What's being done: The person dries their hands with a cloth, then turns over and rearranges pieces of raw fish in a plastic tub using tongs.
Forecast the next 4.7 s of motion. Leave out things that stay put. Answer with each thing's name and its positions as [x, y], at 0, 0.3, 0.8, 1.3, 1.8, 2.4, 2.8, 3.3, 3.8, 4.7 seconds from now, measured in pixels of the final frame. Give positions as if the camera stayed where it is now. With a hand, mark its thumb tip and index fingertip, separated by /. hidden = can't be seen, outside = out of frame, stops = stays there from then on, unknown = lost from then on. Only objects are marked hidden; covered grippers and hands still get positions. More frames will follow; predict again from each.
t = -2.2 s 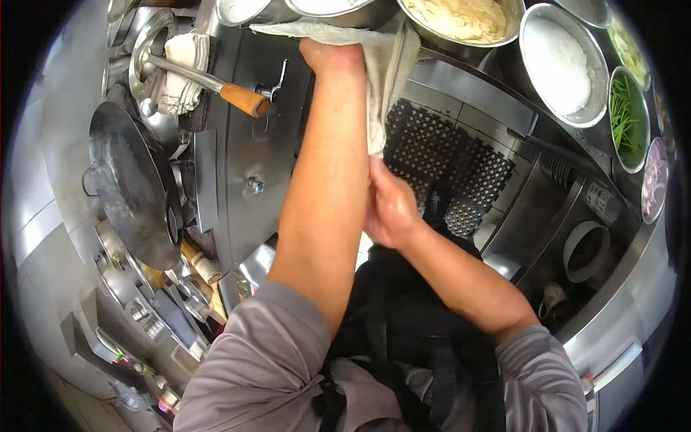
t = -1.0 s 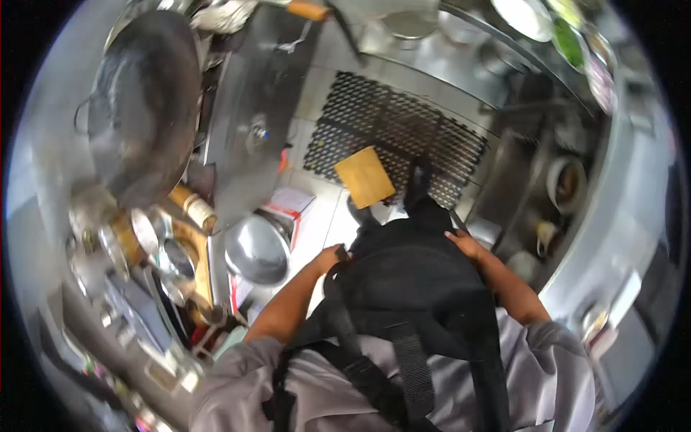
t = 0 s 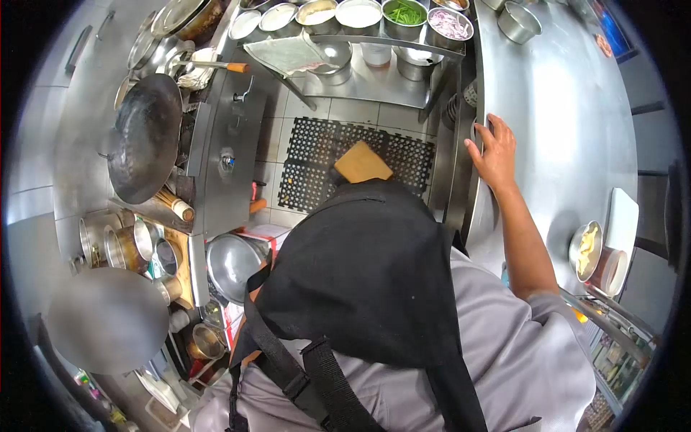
metal tongs: hidden hidden hidden hidden hidden hidden hidden [130, 387] [126, 323] [139, 366]
left hand: [280, 256]/[277, 252] [292, 248]/[289, 245] [308, 270]/[303, 261] [333, 319]/[332, 315] outside outside outside outside [197, 398]/[194, 397] [193, 387]/[188, 389]
right hand: [470, 141]/[480, 125] [472, 142]/[480, 126] [471, 140]/[475, 126] [361, 224]/[356, 212] [253, 368]/[254, 366] outside outside [169, 414]/[167, 413] [129, 316]/[124, 309] [138, 353]/[135, 351]

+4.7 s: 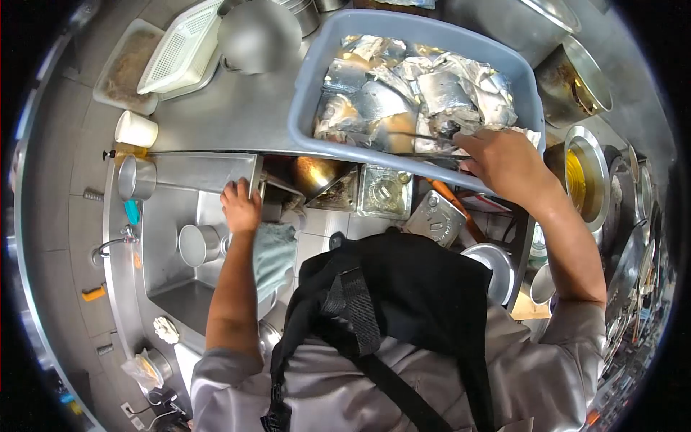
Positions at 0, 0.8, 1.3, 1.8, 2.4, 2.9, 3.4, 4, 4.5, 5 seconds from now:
metal tongs: [430, 146] [417, 145] [418, 149] [395, 134] [373, 127] [420, 155] [416, 118] [381, 139] [416, 112] [420, 121]
right hand: [471, 166]/[466, 141] [457, 166]/[463, 153] [450, 172]/[458, 166] [437, 156]/[456, 159] [420, 125]/[437, 125] [454, 185]/[474, 190] [465, 144]/[486, 149] [417, 159]/[438, 164] [458, 137]/[471, 124] [463, 134]/[475, 131]

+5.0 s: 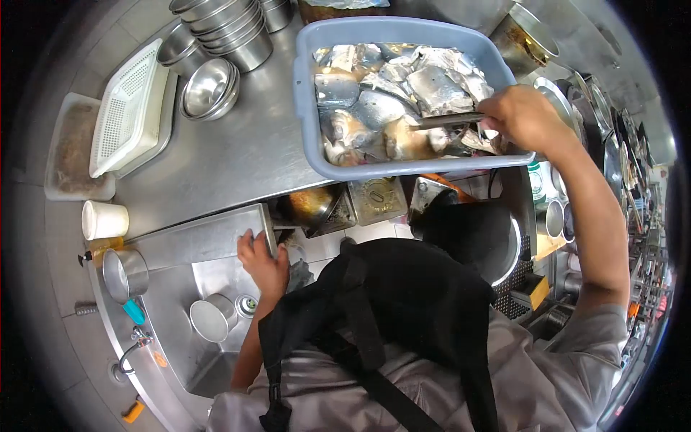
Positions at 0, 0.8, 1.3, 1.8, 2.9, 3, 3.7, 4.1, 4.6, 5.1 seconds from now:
metal tongs: [448, 121] [401, 25] [419, 73] [418, 123] [422, 24] [415, 79] [397, 62] [411, 66] [389, 141] [408, 117]
square silver fish piece: [404, 138] [363, 40] [345, 73] stops
rectangular silver fish piece: hidden hidden hidden hidden [368, 30] [360, 36] [340, 54] [358, 48] stops
grey fish head: hidden hidden hidden hidden hidden hidden hidden hidden [338, 127] [357, 118]
right hand: [487, 124]/[493, 119] [425, 37]/[437, 33] [458, 94]/[456, 77] [461, 138]/[450, 115] [453, 53]/[456, 37] [439, 94]/[434, 73] [428, 77]/[429, 65] [436, 79]/[434, 63] [432, 153]/[430, 134] [448, 136]/[447, 125]

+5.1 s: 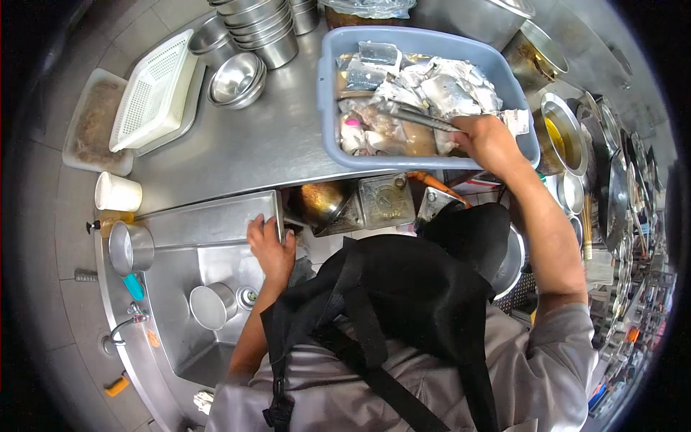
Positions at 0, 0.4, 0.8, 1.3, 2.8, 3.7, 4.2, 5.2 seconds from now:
metal tongs: [419, 118] [467, 71] [476, 55] [413, 145] [414, 123] [432, 99] [496, 62] [430, 124]
grey fish head: [373, 114] [400, 62] [439, 62] [439, 62] [439, 62] [439, 62] hidden hidden
large silver fish head: hidden hidden hidden [401, 118] [401, 118] [399, 101] [425, 69] [465, 66]
right hand: [455, 136]/[455, 127] [501, 95]/[503, 87] [505, 81]/[510, 68] [453, 154]/[452, 139] [446, 138]/[454, 132] [470, 114]/[475, 114] [530, 96]/[531, 89] [455, 138]/[465, 134]

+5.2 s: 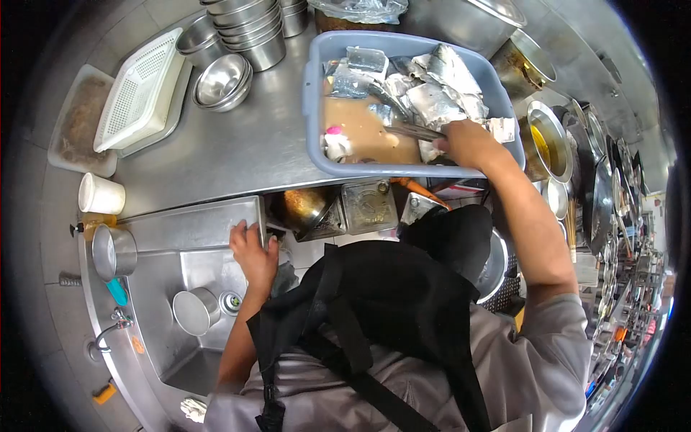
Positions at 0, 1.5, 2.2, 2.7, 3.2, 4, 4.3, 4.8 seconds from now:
metal tongs: [416, 132] [402, 126] [382, 112] [489, 62] [425, 148] [401, 115] [410, 127] [388, 116]
fish head with pink spot: [337, 144] [345, 137] [343, 128] [431, 52] [484, 85] stops
right hand: [440, 146]/[450, 141] [437, 141]/[437, 129] [415, 125]/[415, 117] [513, 92]/[519, 82] [454, 161]/[465, 155] [428, 130]/[436, 129] [446, 135]/[439, 118] [419, 130]/[415, 121]

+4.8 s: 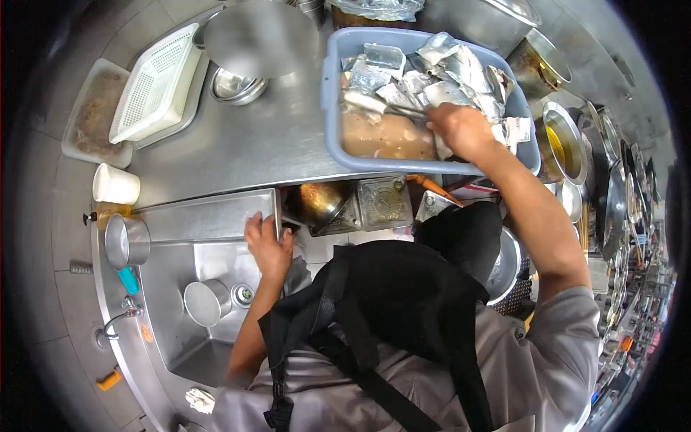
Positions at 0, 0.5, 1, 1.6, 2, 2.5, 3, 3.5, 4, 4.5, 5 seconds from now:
metal tongs: [405, 111] [522, 72] [474, 93] [409, 127] [415, 80] [436, 81] [439, 144] [425, 119] [384, 74] [395, 78] [420, 132]
square silver fish piece: [368, 77] [368, 77] [368, 77] [381, 106] [371, 110] [371, 110] [397, 131] [402, 135] stops
rectangular silver fish piece: [384, 57] [384, 57] [384, 57] [384, 57] [384, 57] [384, 57] [384, 57] [384, 57] [384, 57] [361, 79] [363, 118]
narrow white fish piece: [365, 103] [479, 43] hidden hidden hidden hidden hidden hidden hidden hidden hidden
right hand: [436, 126]/[431, 117] [535, 81]/[539, 73] [432, 75]/[435, 68] [440, 145]/[436, 133] [441, 91]/[443, 87] [466, 105]/[467, 98] [478, 163]/[479, 151] [454, 132]/[465, 129] [413, 91]/[422, 86] [419, 91]/[429, 93] [448, 142]/[454, 143]

